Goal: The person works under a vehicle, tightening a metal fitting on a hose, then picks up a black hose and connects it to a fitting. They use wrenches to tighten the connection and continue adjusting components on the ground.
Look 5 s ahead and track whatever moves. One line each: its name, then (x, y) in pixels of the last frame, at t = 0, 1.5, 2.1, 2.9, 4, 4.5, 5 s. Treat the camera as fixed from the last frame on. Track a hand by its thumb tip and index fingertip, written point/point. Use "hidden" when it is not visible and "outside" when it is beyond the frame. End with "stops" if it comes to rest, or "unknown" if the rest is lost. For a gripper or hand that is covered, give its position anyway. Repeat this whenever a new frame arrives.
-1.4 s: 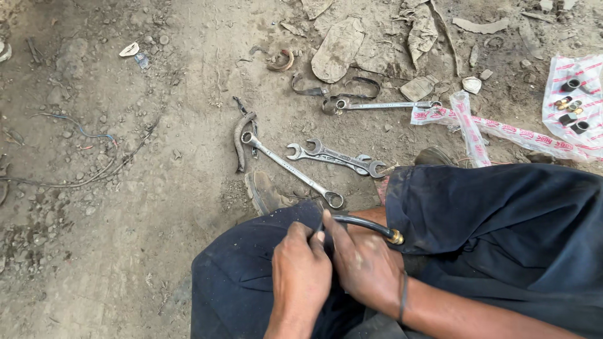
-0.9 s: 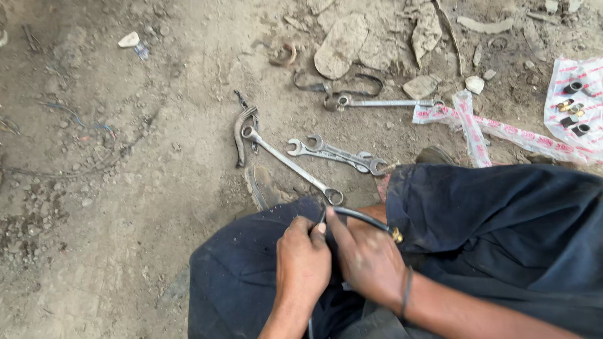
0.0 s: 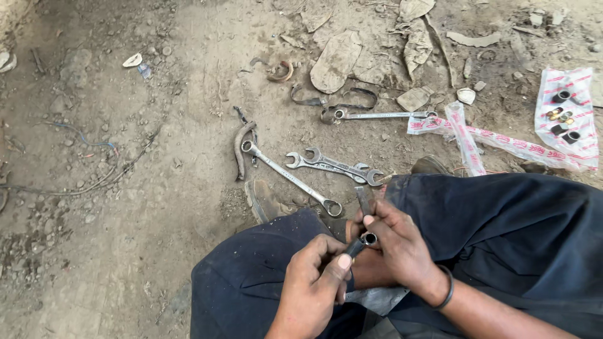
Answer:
black hose with brass fitting: (370, 239) (394, 245) (384, 200) (354, 179) (356, 188) stops
plain black hose piece: (351, 251) (349, 162) stops
flat metal blade: (364, 201) (384, 184) (405, 172) (367, 157) (359, 174) (356, 177) (352, 178)
left hand: (346, 257)/(345, 261) (357, 162)/(352, 153) (391, 204)/(389, 184) (358, 184)/(360, 162) (363, 194)/(365, 178) (357, 196)/(358, 187) (356, 194)/(354, 194)
right hand: (367, 219)/(358, 221) (398, 196)/(378, 219) (396, 190)/(384, 190) (367, 181)/(383, 166) (360, 194)/(384, 179) (354, 198)/(383, 184) (350, 200)/(382, 187)

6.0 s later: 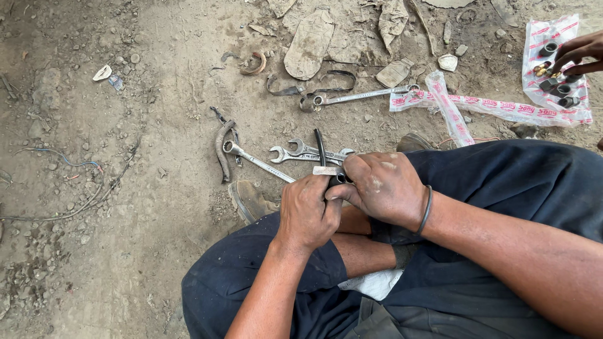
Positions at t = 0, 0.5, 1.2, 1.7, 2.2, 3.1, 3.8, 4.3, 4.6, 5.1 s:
left hand: (334, 190)/(333, 188) (338, 190)/(336, 186) (340, 192)/(336, 190) (337, 190)/(335, 190) (348, 192)/(339, 198) (339, 196)/(344, 195) (328, 193)/(338, 182) (336, 198)/(345, 194) (340, 190)/(344, 187) (341, 186)/(343, 179)
right hand: (330, 196)/(360, 179) (332, 200)/(360, 176) (330, 201)/(360, 178) (327, 197)/(359, 178) (331, 205)/(361, 179) (328, 198)/(356, 177) (324, 195)/(355, 169) (324, 191)/(353, 171) (323, 189)/(353, 168) (322, 186)/(352, 166)

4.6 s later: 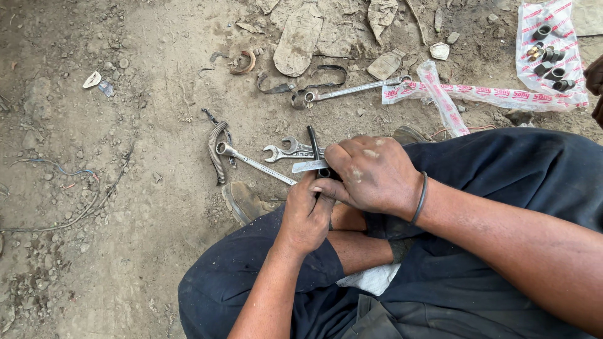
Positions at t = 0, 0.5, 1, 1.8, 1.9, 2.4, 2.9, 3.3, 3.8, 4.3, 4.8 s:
black hose with brass fitting: (322, 176) (321, 175) (321, 175) (321, 175) (320, 175) (319, 187) (321, 212) (322, 216) (322, 221) (324, 181) (329, 184)
flat metal blade: (310, 166) (309, 164) (308, 164) (309, 164) (309, 168) (336, 143) (328, 154) (332, 157) (334, 164) (335, 167) (315, 177)
left hand: (332, 188)/(336, 184) (333, 184)/(335, 176) (332, 184)/(333, 172) (327, 186)/(331, 179) (325, 187)/(329, 181) (330, 189)/(331, 184) (333, 196)/(337, 204) (329, 199)/(340, 198) (327, 201)/(350, 171) (335, 189)/(340, 187) (335, 194)/(337, 185)
right hand: (314, 189)/(344, 165) (313, 185)/(343, 163) (314, 185)/(342, 164) (314, 185)/(343, 168) (313, 185)/(343, 168) (320, 179)/(329, 178) (326, 178)/(330, 187) (323, 189)/(321, 189) (324, 192)/(315, 186) (324, 190)/(325, 180) (322, 203)/(344, 167)

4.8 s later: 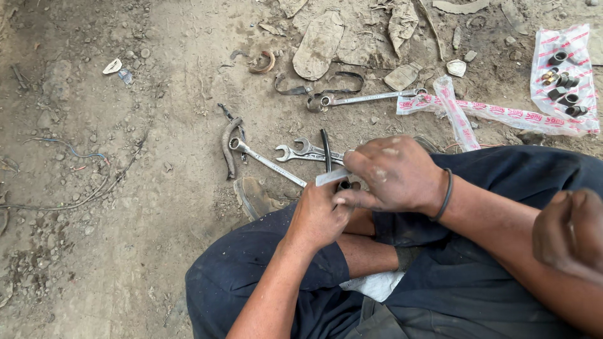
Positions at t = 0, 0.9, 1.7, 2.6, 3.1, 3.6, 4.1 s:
black hose with brass fitting: (343, 186) (341, 186) (337, 183) (339, 185) (332, 179) (338, 172) (339, 174)
flat metal blade: (332, 177) (328, 180) (327, 175) (329, 179) (325, 171) (334, 162) (332, 164)
left hand: (348, 196)/(351, 188) (351, 197)/(353, 190) (345, 189)/(347, 188) (342, 192)/(345, 194) (333, 189)/(330, 186) (343, 184)/(343, 178) (343, 185)/(343, 176)
right hand: (337, 203)/(361, 170) (335, 204)/(358, 174) (333, 198)/(359, 173) (334, 200)/(359, 176) (331, 190)/(357, 174) (339, 177)/(363, 161) (338, 182)/(361, 164)

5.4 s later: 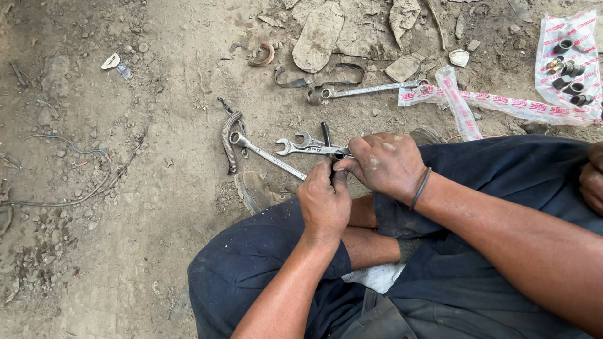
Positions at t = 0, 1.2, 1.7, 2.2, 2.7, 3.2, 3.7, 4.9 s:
black hose with brass fitting: (335, 168) (336, 173) (334, 177) (337, 181) (336, 180) (336, 179) (333, 175) (345, 184)
flat metal blade: (335, 152) (333, 152) (333, 154) (333, 155) (333, 153) (333, 151) (338, 143) (351, 135)
left hand: (342, 166)/(337, 167) (347, 172)/(346, 163) (348, 174)/(345, 168) (349, 177)/(349, 172) (347, 174)/(346, 166) (346, 173)/(344, 168) (340, 172)/(337, 162) (344, 165)/(347, 167)
right hand: (337, 164)/(364, 156) (338, 169)/(364, 151) (338, 170)/(362, 154) (338, 171)/(363, 155) (338, 168)/(363, 155) (336, 167)/(365, 157) (334, 167)/(365, 150) (340, 162)/(338, 157)

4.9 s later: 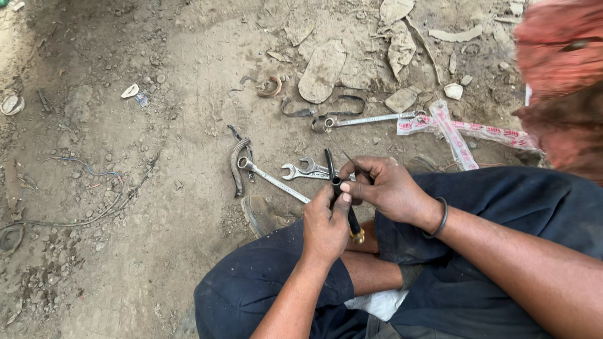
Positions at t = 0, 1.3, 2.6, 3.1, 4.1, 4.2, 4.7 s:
black hose with brass fitting: (348, 209) (337, 191) (338, 190) (338, 187) (337, 186) (337, 187) (340, 192)
flat metal blade: (353, 163) hidden (329, 180) (328, 179) (329, 176) (330, 177) (332, 183)
left hand: (347, 191)/(349, 193) (339, 195)/(342, 180) (339, 201)/(345, 195) (340, 203)/(348, 200) (338, 203)/(347, 199) (338, 202)/(346, 197) (339, 207)/(347, 203)
right hand: (343, 188)/(341, 183) (339, 196)/(338, 183) (333, 193)/(358, 178) (332, 196)/(356, 178) (335, 195)/(358, 179) (335, 196)/(357, 179) (336, 202)/(359, 183)

